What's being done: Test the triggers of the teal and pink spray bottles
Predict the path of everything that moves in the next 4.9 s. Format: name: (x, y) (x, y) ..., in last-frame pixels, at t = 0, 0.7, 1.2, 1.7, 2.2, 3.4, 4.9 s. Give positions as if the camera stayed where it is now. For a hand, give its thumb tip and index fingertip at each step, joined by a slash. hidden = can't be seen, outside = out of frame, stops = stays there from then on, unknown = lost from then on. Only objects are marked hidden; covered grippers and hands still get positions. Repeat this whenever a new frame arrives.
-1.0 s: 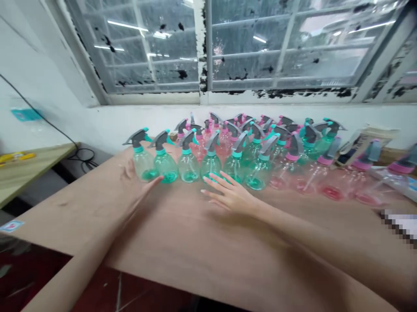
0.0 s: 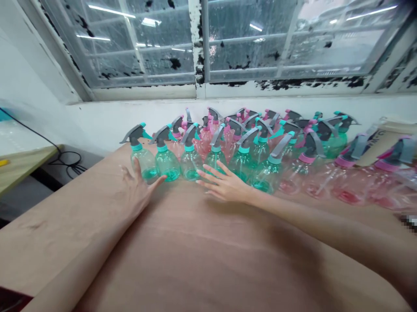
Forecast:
left hand: (165, 177)/(135, 158) (272, 191)/(272, 187) (266, 182)/(268, 176) (267, 181)/(268, 175) (270, 181)/(269, 176) (307, 204)/(308, 198) unknown
right hand: (210, 193)/(198, 183) (332, 199)/(332, 191) (314, 180)/(314, 173) (298, 166)/(308, 152) (306, 169)/(321, 165) (358, 181)/(409, 162) (267, 254)/(251, 232)

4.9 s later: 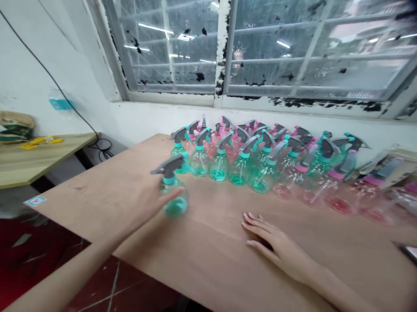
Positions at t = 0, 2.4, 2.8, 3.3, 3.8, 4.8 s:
teal spray bottle with grey head: hidden (284, 196) (286, 196) (285, 196) (280, 194) (275, 193)
right hand: (250, 245)/(240, 225) (285, 228)/(274, 213) stops

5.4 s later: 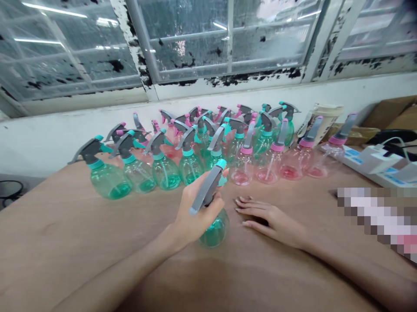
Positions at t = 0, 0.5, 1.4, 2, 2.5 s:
left hand: (218, 197)/(227, 178) (223, 192)/(223, 186) (218, 196)/(224, 187) (229, 189)/(225, 188) (227, 194)/(226, 175)

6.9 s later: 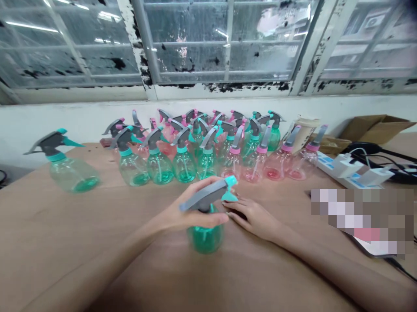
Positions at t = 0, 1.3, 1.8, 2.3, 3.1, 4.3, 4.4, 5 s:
teal spray bottle with grey head: (206, 217) (201, 211) (199, 207) stops
left hand: (226, 219)/(231, 191) (219, 206)/(223, 195) (212, 195)/(217, 186) (213, 198)/(216, 189) (213, 198)/(216, 190) (212, 193)/(216, 194) (213, 193)/(219, 186) (211, 195)/(214, 190)
right hand: (230, 215)/(221, 207) (232, 217)/(223, 206) (231, 217)/(223, 206) (232, 217)/(223, 206) (234, 217)/(226, 205) (239, 208)/(235, 191) stops

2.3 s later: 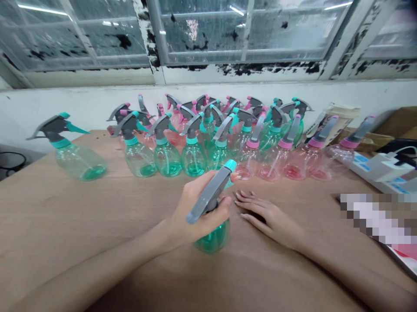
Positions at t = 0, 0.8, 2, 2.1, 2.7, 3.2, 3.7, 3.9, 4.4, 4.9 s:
left hand: (229, 199)/(232, 188) (230, 199)/(233, 189) (229, 194)/(233, 195) (230, 194)/(237, 185) (227, 196)/(231, 190) (229, 194)/(229, 195) (230, 197)/(237, 184) (228, 197)/(236, 186) (230, 196)/(230, 194) (234, 202)/(230, 178)
right hand: (245, 217)/(234, 203) (247, 217)/(237, 202) (253, 208)/(248, 188) stops

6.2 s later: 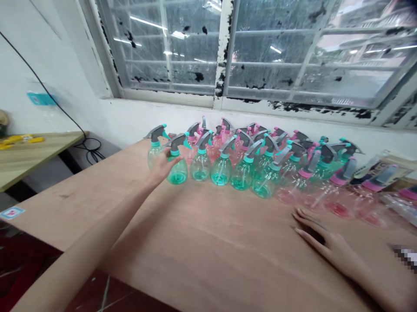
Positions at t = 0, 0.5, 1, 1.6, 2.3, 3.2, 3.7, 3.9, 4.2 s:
teal spray bottle with grey head: (177, 161) (180, 155) stops
teal spray bottle with grey head: (201, 158) (201, 158) (201, 158) (201, 158) (201, 157) (266, 234) (283, 236) (282, 226) (277, 221)
left hand: (183, 157)/(177, 154) (184, 149)/(180, 146) (184, 149)/(177, 141) (175, 138)/(176, 136) (208, 156)/(196, 156) (275, 248)/(261, 205) (302, 241)/(319, 209) (299, 230)/(318, 205) (287, 218)/(308, 205)

